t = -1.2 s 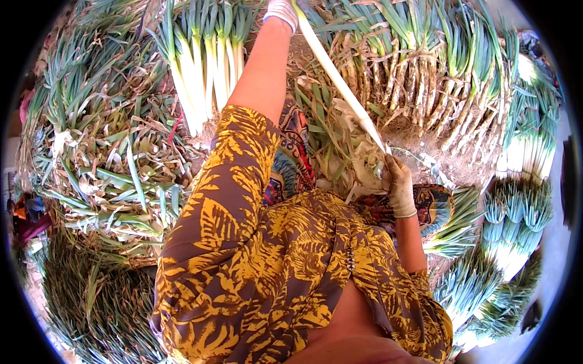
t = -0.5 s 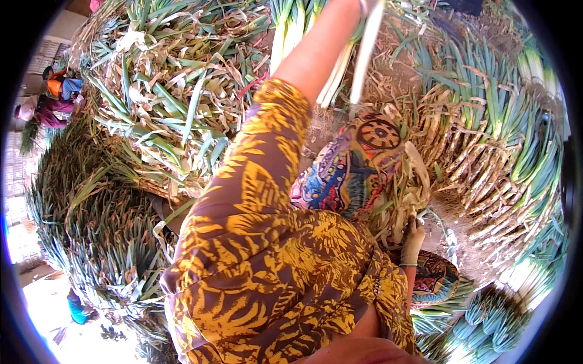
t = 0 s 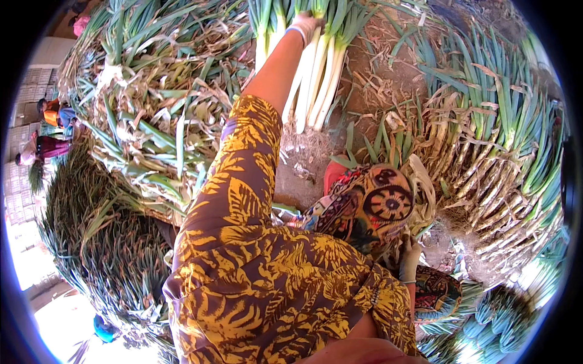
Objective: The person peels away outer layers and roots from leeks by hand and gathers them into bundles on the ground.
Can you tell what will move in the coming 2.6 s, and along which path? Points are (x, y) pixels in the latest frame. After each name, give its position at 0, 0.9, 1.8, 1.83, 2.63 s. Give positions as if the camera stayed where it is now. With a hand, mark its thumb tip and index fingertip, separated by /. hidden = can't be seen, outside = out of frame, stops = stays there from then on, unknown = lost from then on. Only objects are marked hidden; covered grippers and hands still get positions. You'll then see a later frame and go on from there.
peeled white leek: (312, 50) (301, 66) hidden hidden hidden
left hand: (328, 22)/(322, 20) (319, 38)/(309, 28) (471, 131)/(476, 119) (484, 145)/(488, 134) (475, 149)/(471, 141)
right hand: (409, 233)/(403, 235) (402, 233)/(399, 232) (418, 218)/(422, 211) (424, 213)/(429, 206) (468, 170)/(467, 165)

